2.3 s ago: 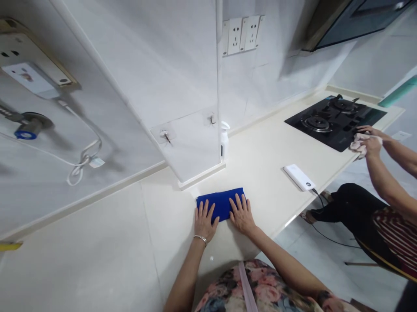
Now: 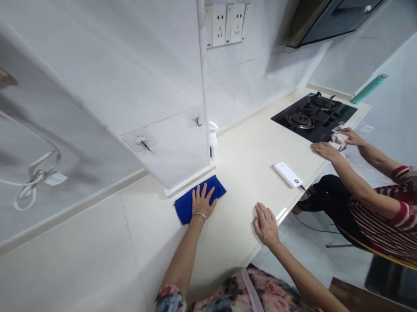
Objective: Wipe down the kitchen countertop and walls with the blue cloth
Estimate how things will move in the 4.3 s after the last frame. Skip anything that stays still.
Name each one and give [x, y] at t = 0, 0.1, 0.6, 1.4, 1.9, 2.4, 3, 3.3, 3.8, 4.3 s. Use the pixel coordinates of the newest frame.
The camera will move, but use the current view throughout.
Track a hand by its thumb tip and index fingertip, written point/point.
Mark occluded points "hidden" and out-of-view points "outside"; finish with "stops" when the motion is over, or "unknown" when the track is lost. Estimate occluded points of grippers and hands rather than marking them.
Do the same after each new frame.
blue cloth: [199, 199] [199, 196] [198, 198] [143, 241] [151, 231] [157, 194] [159, 203] [170, 228] [184, 253] [157, 230]
left hand: [215, 199]/[213, 187] [214, 194]/[213, 183] [214, 198]/[210, 186] [159, 216]/[147, 215] [155, 227]/[153, 214] [160, 189]/[158, 182] [162, 199]/[157, 191] [176, 223]/[170, 212] [197, 245]/[192, 228] [160, 216]/[154, 206]

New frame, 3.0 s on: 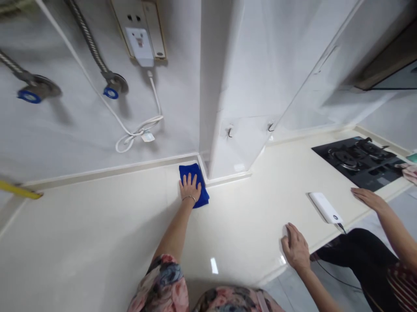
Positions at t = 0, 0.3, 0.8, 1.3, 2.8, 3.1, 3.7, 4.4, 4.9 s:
blue cloth: [194, 185] [200, 211] [209, 238] [188, 209] [248, 240] [238, 237] outside [224, 261] [279, 230]
left hand: [199, 183]/[195, 175] [207, 209]/[203, 197] [223, 236]/[221, 219] [194, 197]/[190, 187] [260, 236]/[256, 217] [248, 235]/[247, 217] [87, 303]/[67, 296] [233, 255]/[221, 236] [290, 230]/[281, 212]
right hand: [285, 237]/[286, 225] [284, 236]/[285, 224] [285, 235]/[285, 224] [286, 236]/[286, 226] [288, 235]/[288, 225] [289, 236]/[289, 225] [291, 236]/[290, 225] [290, 236]/[288, 224] [351, 280]/[341, 273]

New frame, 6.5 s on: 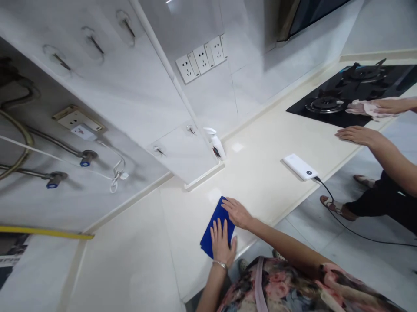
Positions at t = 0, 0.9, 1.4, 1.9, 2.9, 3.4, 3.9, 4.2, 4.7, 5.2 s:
blue cloth: [218, 228] [228, 198] [232, 199] [231, 198] [216, 171] [207, 180] [183, 194] [178, 200] [229, 193] [227, 197]
left hand: [231, 237]/[226, 221] [194, 212]/[192, 203] [183, 209]/[178, 204] [183, 209]/[179, 204] [183, 210]/[178, 205] [184, 210]/[179, 205] [184, 213]/[178, 206] [183, 213]/[179, 206] [181, 209]/[178, 203] [181, 209]/[178, 204]
right hand: [230, 215]/[222, 206] [243, 189]/[241, 179] [231, 196]/[237, 184] [232, 186]/[239, 176] [213, 172]/[217, 166] [200, 188]/[200, 180] [176, 202]/[173, 196] [189, 188]/[189, 184] [234, 186]/[238, 181] [220, 204]/[220, 192]

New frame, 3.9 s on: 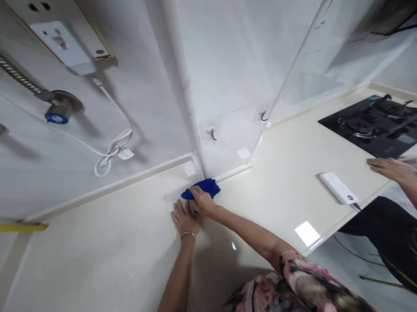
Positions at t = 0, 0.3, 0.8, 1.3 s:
blue cloth: [201, 189] [205, 200] [261, 199] [255, 203]
right hand: [192, 199]/[187, 190] [224, 188]/[221, 182] [272, 194]/[274, 187] [244, 210]/[246, 195]

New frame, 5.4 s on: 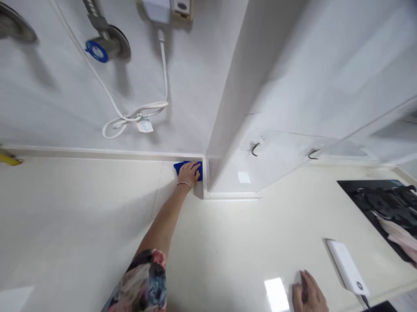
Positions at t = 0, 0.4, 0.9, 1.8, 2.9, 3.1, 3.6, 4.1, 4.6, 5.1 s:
blue cloth: [189, 170] [188, 194] [189, 228] [196, 176] [191, 191] [190, 199] [193, 187] [194, 170] [187, 171] [187, 210]
left hand: [197, 172]/[200, 166] [198, 196]/[201, 189] [203, 238]/[205, 222] [204, 174]/[204, 166] [199, 191]/[208, 186] [199, 200]/[208, 193] [199, 192]/[207, 188] [200, 173]/[206, 167] [197, 173]/[202, 170] [198, 217]/[207, 210]

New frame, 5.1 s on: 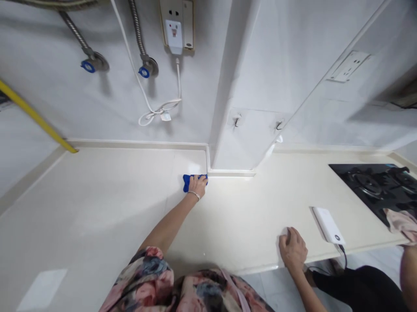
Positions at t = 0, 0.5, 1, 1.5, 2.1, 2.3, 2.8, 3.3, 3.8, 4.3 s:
blue cloth: [195, 182] [191, 189] [196, 165] [196, 157] [211, 207] [228, 208] [247, 180] [238, 179] [205, 180] [210, 186]
left hand: [204, 186]/[210, 183] [200, 189]/[202, 184] [205, 163]/[206, 161] [205, 155]/[205, 153] [224, 214]/[226, 206] [240, 218]/[243, 210] [259, 185]/[262, 181] [248, 183]/[252, 180] [215, 182]/[217, 176] [222, 184]/[222, 179]

